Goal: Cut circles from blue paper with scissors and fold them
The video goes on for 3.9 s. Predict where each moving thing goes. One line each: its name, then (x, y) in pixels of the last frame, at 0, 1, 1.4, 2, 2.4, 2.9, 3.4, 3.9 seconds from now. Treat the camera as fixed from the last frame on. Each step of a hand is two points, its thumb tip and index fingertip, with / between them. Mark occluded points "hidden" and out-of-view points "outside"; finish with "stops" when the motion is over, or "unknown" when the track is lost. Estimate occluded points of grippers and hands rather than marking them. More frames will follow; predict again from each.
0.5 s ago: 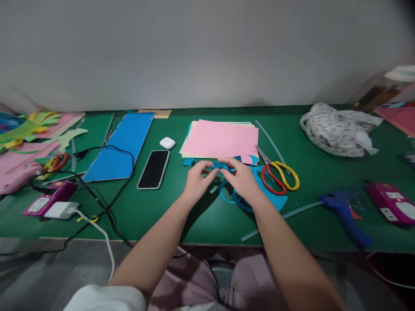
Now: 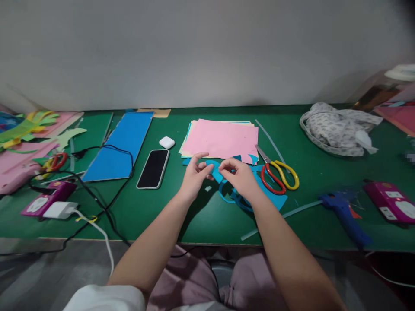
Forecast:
small blue paper cutout: (216, 168) (216, 162) (216, 160) (212, 159) (212, 160) (213, 163) (213, 164) (210, 167)
left hand: (216, 165)/(209, 155) (218, 169)/(213, 163) (216, 168)/(215, 164) (213, 166)/(213, 164) (215, 167)/(214, 165) (216, 168)/(210, 156) (217, 169)/(215, 168) (217, 169)/(213, 168)
right hand: (221, 170)/(219, 168) (220, 167)/(217, 162) (220, 166)/(216, 162) (220, 165)/(217, 163) (218, 166)/(220, 161) (218, 167)/(221, 162) (219, 167)/(220, 156) (219, 167)/(216, 166)

